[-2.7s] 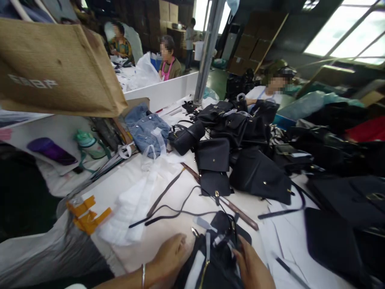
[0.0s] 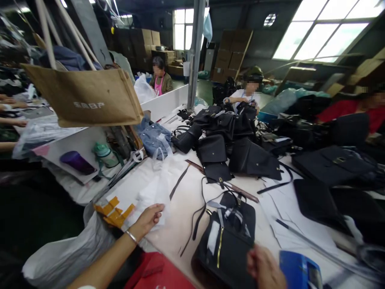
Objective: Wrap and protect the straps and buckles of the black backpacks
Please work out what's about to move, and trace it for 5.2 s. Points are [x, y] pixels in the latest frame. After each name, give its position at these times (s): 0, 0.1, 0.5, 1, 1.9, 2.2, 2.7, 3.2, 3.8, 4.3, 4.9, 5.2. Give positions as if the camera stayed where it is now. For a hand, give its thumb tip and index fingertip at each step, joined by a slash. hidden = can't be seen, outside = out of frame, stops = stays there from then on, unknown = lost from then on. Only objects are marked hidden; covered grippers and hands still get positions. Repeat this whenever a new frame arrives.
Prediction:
black backpack with gold zipper and straps: [229, 242] [229, 242] [229, 242] [229, 242] [232, 238] [226, 224] [224, 218] [226, 215] [227, 215] [230, 216] [229, 214] [226, 215]
translucent plastic strap sleeve: [164, 193] [162, 192] [162, 198] [162, 192] [163, 195] [165, 201] [167, 200] [170, 201] [174, 198] [184, 195] [188, 191] [184, 189]
left hand: [165, 208]/[162, 208] [165, 206]/[163, 207] [159, 201]/[159, 200] [164, 208]/[156, 219] [174, 197]/[172, 201] [175, 198]/[174, 203] [176, 197]/[175, 201] [178, 196]/[178, 201] [183, 193]/[181, 196] [193, 190]/[189, 192] [196, 187]/[193, 189] [199, 187]/[197, 189]

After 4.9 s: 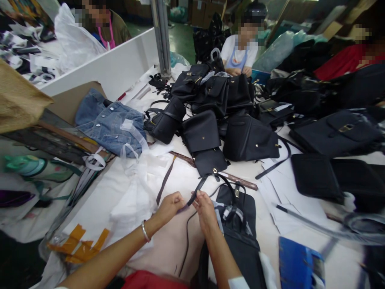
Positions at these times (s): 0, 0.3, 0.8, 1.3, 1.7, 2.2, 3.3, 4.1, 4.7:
black backpack with gold zipper and straps: [236, 239] [230, 239] [224, 263] [224, 263] [224, 263] [224, 263] [229, 242] [218, 249] [218, 249]
translucent plastic strap sleeve: [176, 214] [172, 206] [167, 192] stops
translucent plastic strap sleeve: hidden hidden [135, 225] [136, 229] [142, 242] [157, 241] [150, 232] [150, 232] [154, 230]
left hand: [186, 202]/[182, 205] [190, 199]/[188, 201] [125, 226]/[125, 229] [125, 237]/[129, 237] [147, 244]/[153, 238] unknown
right hand: [199, 193]/[197, 194] [195, 196]/[197, 198] [157, 228]/[159, 233] [147, 240]/[149, 240] [152, 253]/[150, 253] [164, 240]/[164, 241] [182, 232]/[190, 231] [189, 206]/[191, 202] [186, 207]/[187, 205]

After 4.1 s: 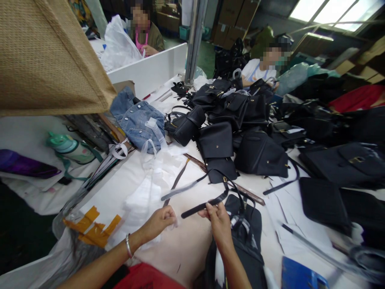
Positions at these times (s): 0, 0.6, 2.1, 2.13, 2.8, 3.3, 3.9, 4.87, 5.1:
black backpack with gold zipper and straps: [239, 245] [240, 244] [257, 253] [257, 253] [261, 257] [263, 243] [251, 224] [254, 248] [251, 256]
translucent plastic strap sleeve: [179, 190] [179, 190] [179, 190] [179, 190] [179, 190] [179, 190] [197, 181] [189, 220] [192, 237]
translucent plastic strap sleeve: [168, 223] [173, 221] [189, 219] [189, 219] [193, 225] [200, 218] [197, 195] [187, 226] [194, 242]
left hand: [176, 220]/[175, 221] [178, 216]/[177, 218] [191, 217]/[193, 213] [191, 218]/[193, 216] [194, 221]/[193, 224] [202, 208]/[200, 214] [194, 186]/[195, 184] [199, 209]/[197, 211] [201, 225]/[202, 227]
right hand: [210, 204]/[209, 202] [206, 205]/[205, 204] [209, 213]/[208, 213] [209, 214]/[208, 213] [207, 221]/[202, 219] [210, 212]/[206, 213] [206, 188]/[208, 194] [207, 209]/[208, 205] [209, 225]/[214, 215]

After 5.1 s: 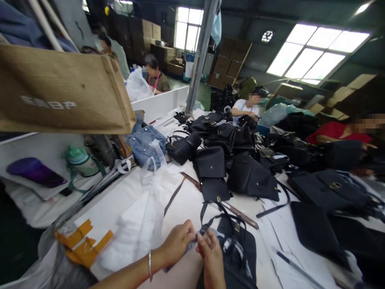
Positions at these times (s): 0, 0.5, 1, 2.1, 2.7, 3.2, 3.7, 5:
black backpack with gold zipper and straps: [233, 258] [256, 288] outside outside outside outside outside outside
translucent plastic strap sleeve: [183, 249] outside outside outside outside outside outside outside
translucent plastic strap sleeve: [185, 253] outside outside outside outside outside outside outside
left hand: [192, 235]/[193, 237] outside unknown
right hand: [199, 235]/[205, 229] [233, 275]/[234, 251] outside/[218, 287] outside outside/[203, 286] outside/[202, 281] outside/[206, 281] [223, 284]/[218, 277]

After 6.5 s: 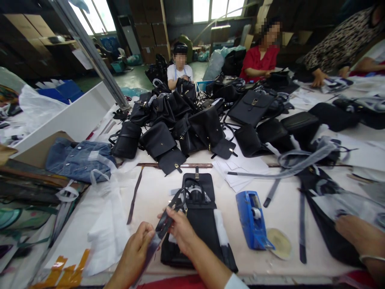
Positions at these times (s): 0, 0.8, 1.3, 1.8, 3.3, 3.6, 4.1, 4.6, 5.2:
black backpack with gold zipper and straps: [196, 225] [196, 223] [191, 223] [190, 224] [190, 221] [189, 219] [190, 216] [192, 212] [193, 212]
translucent plastic strap sleeve: [158, 235] [159, 230] [152, 237] [141, 247] [146, 231] [147, 231] [151, 222] [161, 213] [166, 211]
translucent plastic strap sleeve: [159, 238] [160, 233] [146, 251] [136, 257] [147, 233] [148, 232] [152, 224] [163, 215] [167, 213]
left hand: [154, 230]/[153, 238] [156, 224]/[155, 231] [153, 232]/[159, 219] [149, 228]/[149, 232] [144, 226]/[142, 234] [145, 224]/[143, 232] [146, 215]/[146, 222] [158, 209]/[158, 214] [163, 211]/[163, 215]
right hand: [166, 213]/[163, 216] [162, 226]/[163, 227] [163, 216]/[166, 219] [164, 215]/[166, 217] [159, 216]/[162, 223] [161, 219]/[165, 224] [169, 206]/[168, 208] [170, 205]/[169, 207] [167, 219]/[166, 209]

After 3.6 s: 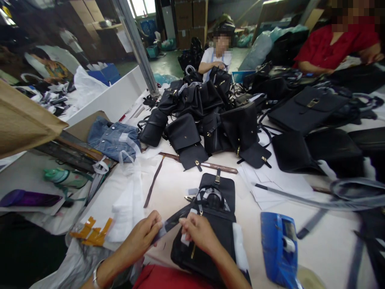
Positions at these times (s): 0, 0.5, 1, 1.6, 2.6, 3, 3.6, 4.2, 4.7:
black backpack with gold zipper and straps: [209, 231] [210, 225] [212, 221] [212, 221] [209, 227] [209, 226] [211, 222] stops
translucent plastic strap sleeve: [165, 229] [168, 219] [179, 213] [184, 212] [168, 224] [167, 232] [165, 231] [161, 231] [159, 231]
translucent plastic strap sleeve: [166, 231] [169, 221] [180, 215] [185, 214] [169, 227] [167, 236] [164, 238] [161, 239] [157, 245]
left hand: [164, 222]/[161, 229] [166, 212]/[164, 219] [177, 208]/[176, 212] [181, 210]/[180, 213] [159, 237]/[164, 235] [167, 229]/[170, 242] [167, 223]/[166, 231] unknown
right hand: [180, 221]/[182, 226] [188, 206]/[186, 208] [188, 206]/[187, 207] [185, 222]/[184, 209] [188, 214]/[184, 213] [185, 221]/[178, 214] [180, 221]/[178, 222] [178, 229]/[177, 229] [177, 224]/[174, 225]

